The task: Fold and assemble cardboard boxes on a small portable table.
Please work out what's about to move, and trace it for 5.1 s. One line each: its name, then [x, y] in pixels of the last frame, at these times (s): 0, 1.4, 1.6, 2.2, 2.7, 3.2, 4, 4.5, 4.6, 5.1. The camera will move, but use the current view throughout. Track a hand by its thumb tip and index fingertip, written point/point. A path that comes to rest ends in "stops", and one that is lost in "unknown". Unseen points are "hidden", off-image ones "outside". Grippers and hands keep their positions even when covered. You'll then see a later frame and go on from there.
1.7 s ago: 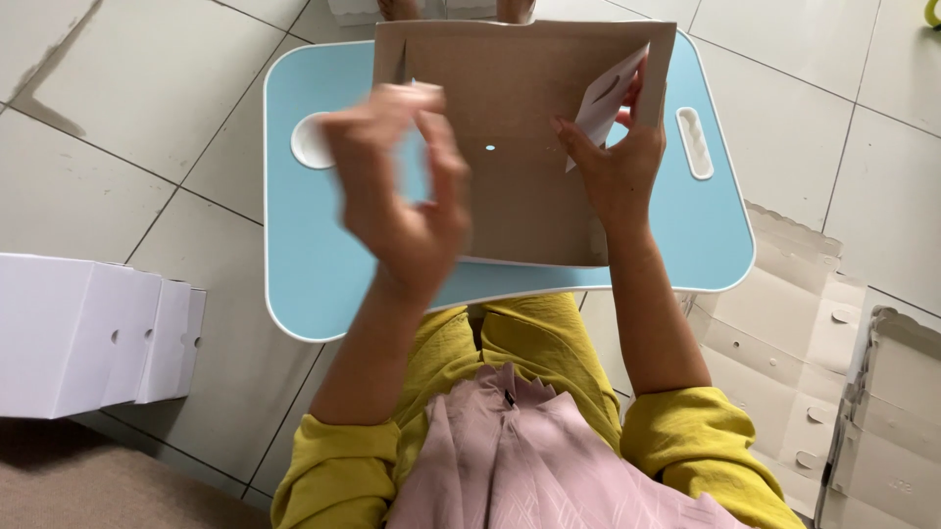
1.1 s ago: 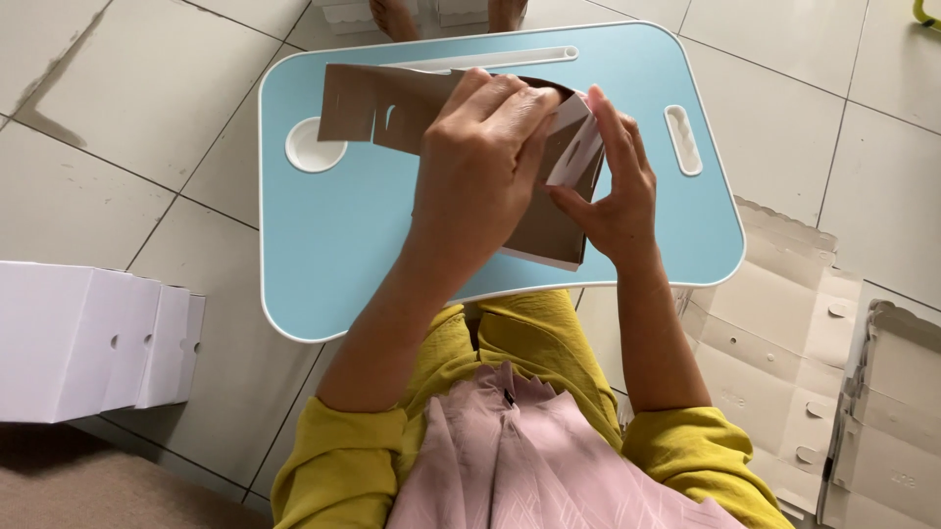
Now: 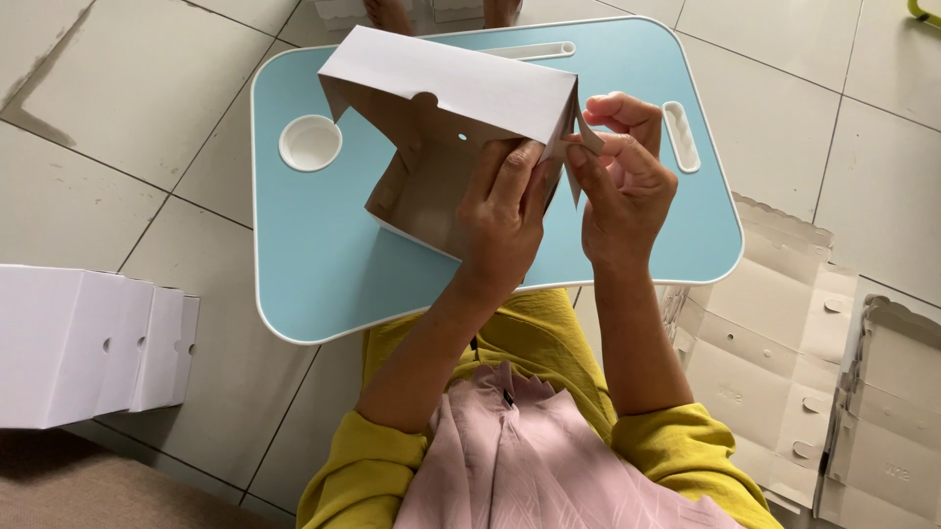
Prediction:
white cardboard box: [453, 135] [489, 148] [500, 147] [546, 148] [541, 159] [554, 154] stops
left hand: [542, 158]/[543, 144] [465, 170]/[475, 132] [412, 151]/[354, 111] [500, 178]/[464, 140] [465, 196]/[485, 176] [471, 174]/[474, 158] [472, 172]/[461, 146] [481, 183]/[422, 118] [475, 188]/[410, 113] [458, 178]/[446, 124]
right hand: [572, 146]/[574, 148] [586, 146]/[623, 117] [611, 126]/[643, 98] [482, 210]/[518, 150] [578, 109]/[565, 129] [514, 176]/[512, 175] [512, 164]/[507, 156] [489, 169]/[488, 133] [524, 175]/[515, 154] [605, 176]/[637, 125]

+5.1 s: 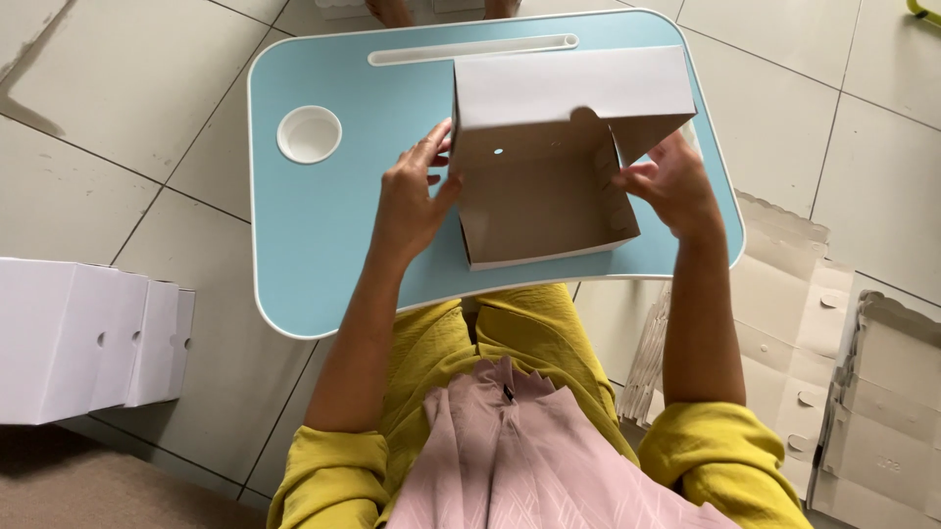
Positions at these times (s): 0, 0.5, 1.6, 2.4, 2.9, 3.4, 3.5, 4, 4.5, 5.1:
white cardboard box: [556, 154] [502, 155] [500, 205] [487, 192] [270, 175] outside outside [3, 350] stops
left hand: [459, 177]/[448, 121] [392, 144]/[398, 121] [443, 227]/[432, 163] [442, 248]/[407, 195] [226, 282]/[146, 257] outside outside outside [324, 216]/[300, 175] [496, 186]/[487, 144]
right hand: [608, 175]/[640, 124] [591, 141]/[586, 135] [579, 227]/[584, 170] [539, 237]/[543, 189] [326, 211]/[309, 138] [77, 308]/[11, 281] [85, 313]/[16, 288] [127, 292]/[43, 261] [313, 180]/[305, 136] [575, 170]/[592, 139]

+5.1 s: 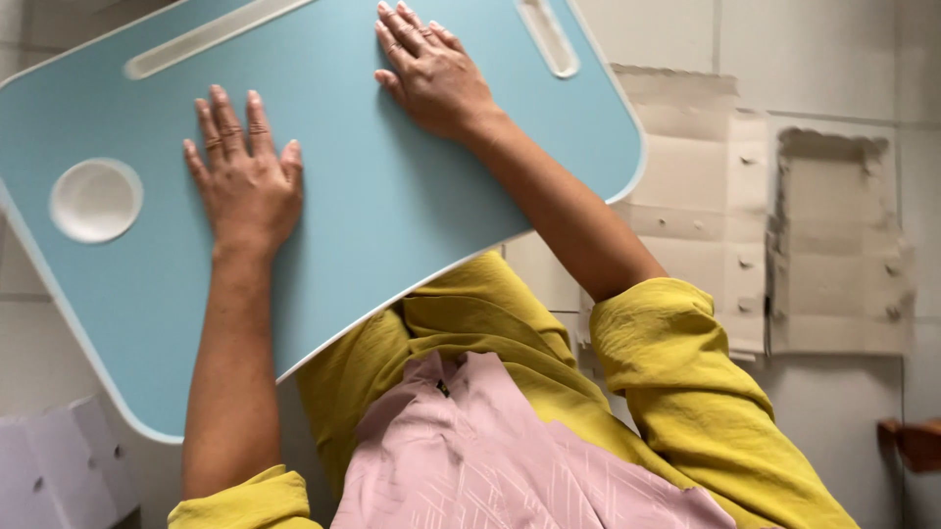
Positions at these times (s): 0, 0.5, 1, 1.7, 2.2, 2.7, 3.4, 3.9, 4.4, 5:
white cardboard box blank: [688, 220] [688, 220] [688, 220] [688, 220] [658, 194] [684, 180] [229, 150] hidden hidden outside
left hand: [290, 143]/[249, 93] [384, 116]/[352, 56] [383, 106]/[348, 45] [382, 106]/[346, 44] [381, 103]/[345, 43] [378, 104]/[343, 42] [96, 149]/[100, 97] [142, 320]/[81, 278] [262, 373]/[229, 338] [197, 318]/[176, 284]
right hand: [378, 74]/[377, 24] [581, 108]/[606, 81] [558, 220]/[592, 189] [560, 225]/[574, 206] [597, 210]/[598, 226] [683, 148]/[669, 156] [190, 171]/[201, 177] [396, 285]/[347, 209] [396, 280]/[361, 250] [362, 204]/[345, 163]

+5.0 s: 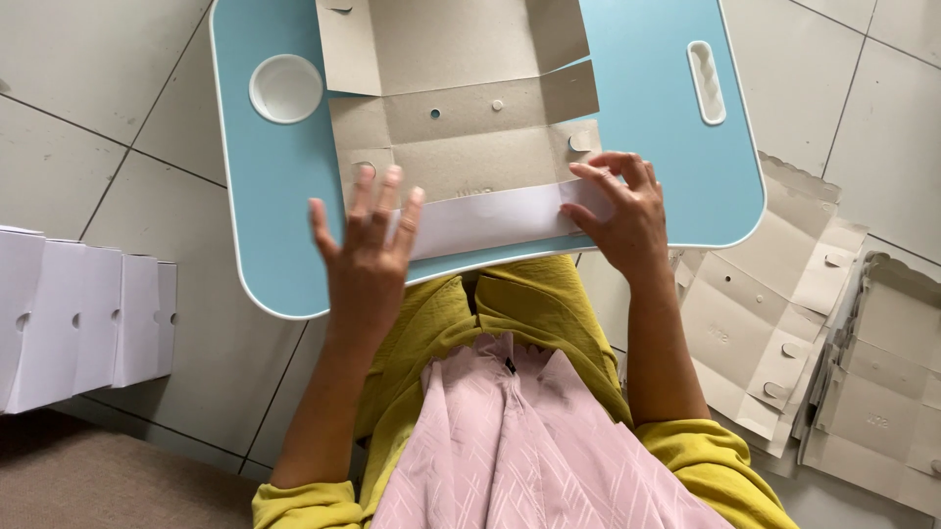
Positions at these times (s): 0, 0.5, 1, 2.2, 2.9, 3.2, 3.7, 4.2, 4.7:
white cardboard box blank: [463, 115] [473, 119] [473, 119] [478, 121] [456, 118] [460, 117] [456, 114] [462, 122] [466, 135]
left hand: [401, 228]/[417, 194] [507, 287]/[489, 226] [487, 292]/[486, 227] [370, 169]/[321, 99] [494, 196]/[502, 144] [495, 196]/[488, 128] [491, 196]/[491, 134] [493, 196]/[490, 136] [488, 160]/[472, 100]
right hand: [564, 206]/[575, 168] [477, 284]/[497, 219] [473, 296]/[497, 223] [617, 126]/[649, 94] [547, 112]/[569, 58] [496, 159]/[476, 113] [466, 40]/outside [490, 23]/[469, 15] [491, 108]/[481, 90]

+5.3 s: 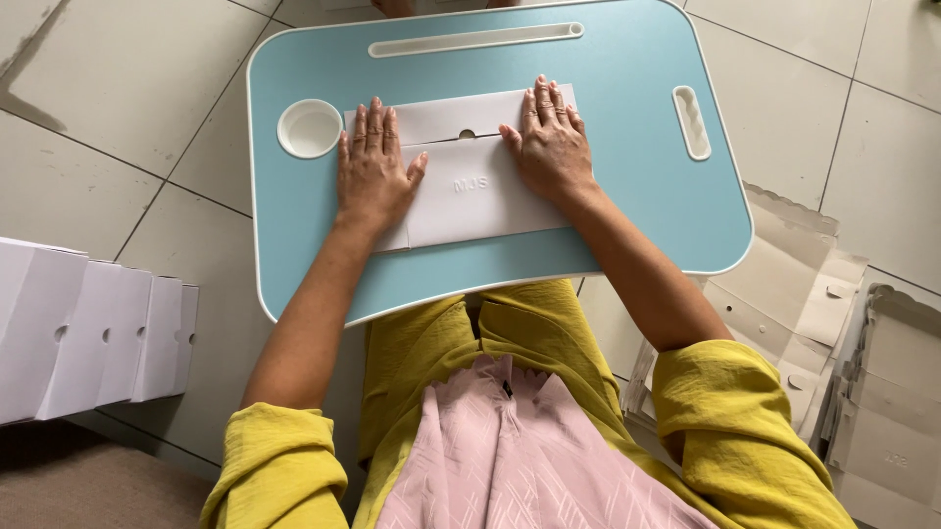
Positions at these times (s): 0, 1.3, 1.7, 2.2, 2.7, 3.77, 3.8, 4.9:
left hand: [424, 155]/[388, 107] [456, 154]/[431, 104] [455, 154]/[430, 104] [448, 153]/[401, 105] [448, 225]/[404, 175] [424, 155]/[389, 121] [426, 153]/[389, 119] [446, 211]/[429, 137]
right hand: [504, 126]/[529, 91] [531, 206]/[540, 165] [536, 209]/[538, 194] [501, 137]/[503, 98] [498, 139]/[503, 103] [499, 138]/[501, 102] [499, 138]/[500, 102] [503, 138]/[510, 135]

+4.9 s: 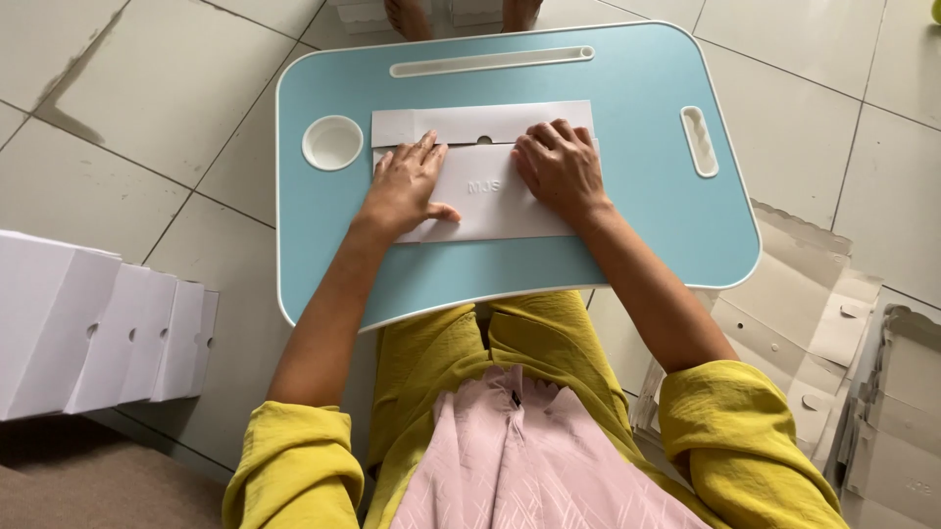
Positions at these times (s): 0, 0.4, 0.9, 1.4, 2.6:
left hand: [458, 220]/[444, 149] [453, 217]/[455, 132] [444, 226]/[435, 238] [430, 304]/[410, 241] [428, 280]/[418, 250]
right hand: [514, 151]/[521, 148] [499, 156]/[514, 138] [543, 233]/[542, 235] [563, 274]/[555, 250] [563, 301]/[573, 251]

